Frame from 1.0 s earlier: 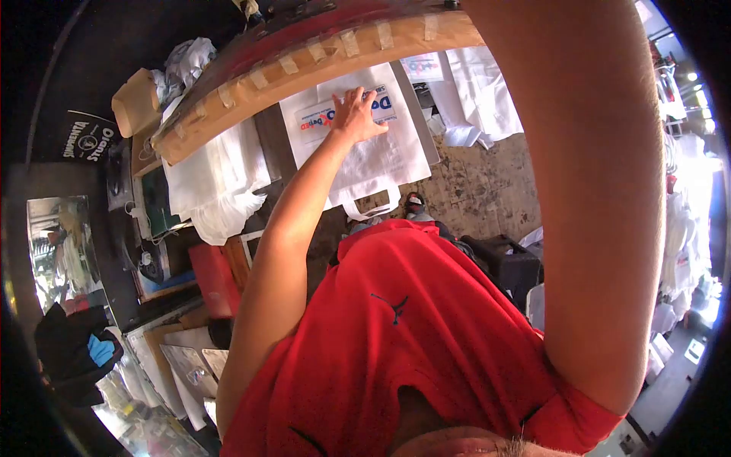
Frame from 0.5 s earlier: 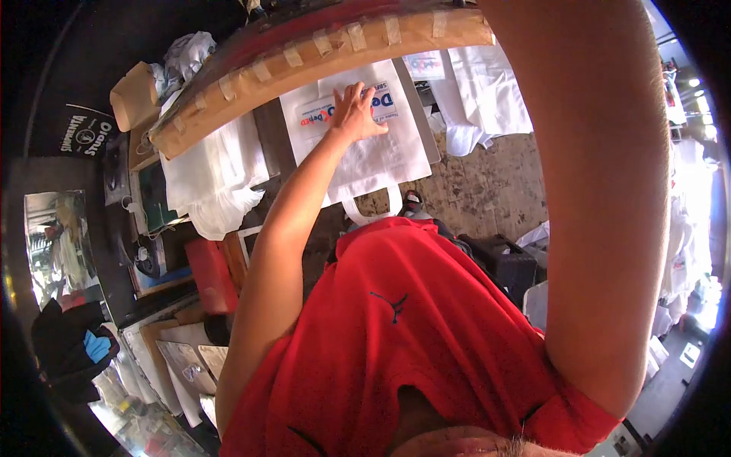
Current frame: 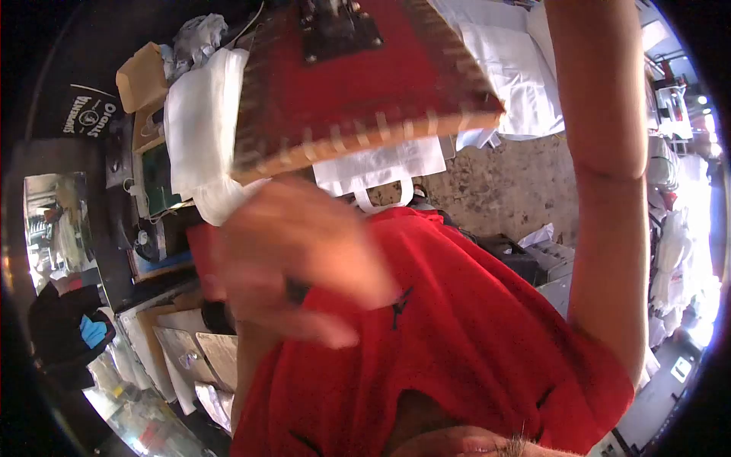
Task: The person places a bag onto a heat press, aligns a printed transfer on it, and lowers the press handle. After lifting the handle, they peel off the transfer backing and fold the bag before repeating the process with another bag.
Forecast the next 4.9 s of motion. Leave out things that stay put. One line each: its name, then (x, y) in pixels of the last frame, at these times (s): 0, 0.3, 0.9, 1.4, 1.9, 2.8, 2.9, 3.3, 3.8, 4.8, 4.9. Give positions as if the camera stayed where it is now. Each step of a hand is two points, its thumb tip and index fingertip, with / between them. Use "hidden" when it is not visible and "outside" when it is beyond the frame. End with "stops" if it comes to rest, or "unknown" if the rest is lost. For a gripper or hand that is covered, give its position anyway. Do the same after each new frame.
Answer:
red heat press top plate with handle: hidden (356, 89) (360, 109) (360, 88) (351, 92) (356, 88) stops

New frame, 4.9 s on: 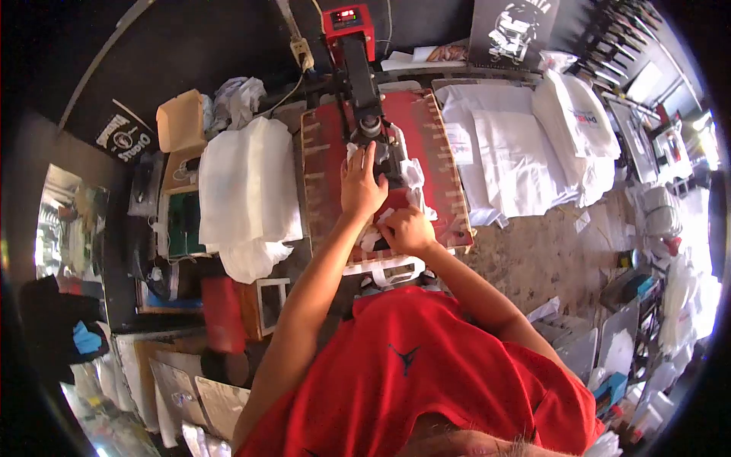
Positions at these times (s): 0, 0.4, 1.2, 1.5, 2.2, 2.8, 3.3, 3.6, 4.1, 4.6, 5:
white tote bag with printed logo: (386, 266) (386, 266) (386, 266) (386, 266) (386, 266) (386, 266) (386, 266) (386, 266) (373, 267) (378, 279) (279, 332)
red heat press top plate with handle: (386, 171) (386, 171) (386, 171) (386, 171) (381, 172) (383, 180) (379, 193) (377, 184) stops
left hand: (382, 172)/(371, 139) (384, 172)/(371, 140) (322, 417)/(356, 388) (334, 349)/(366, 299) (381, 150)/(348, 131) (380, 149)/(358, 147) (348, 219)/(355, 216) (381, 303)/(385, 301) (419, 288)/(419, 256) (366, 324)/(388, 308) (180, 342)/(181, 337)
right hand: (383, 226)/(389, 226) (381, 225)/(387, 225) (419, 395)/(422, 350) (405, 331)/(402, 296) (380, 222)/(390, 222) (366, 262)/(384, 237) (387, 312)/(385, 292) (448, 256)/(444, 262) (419, 277)/(413, 278) (450, 224)/(454, 210) (371, 285)/(371, 276)

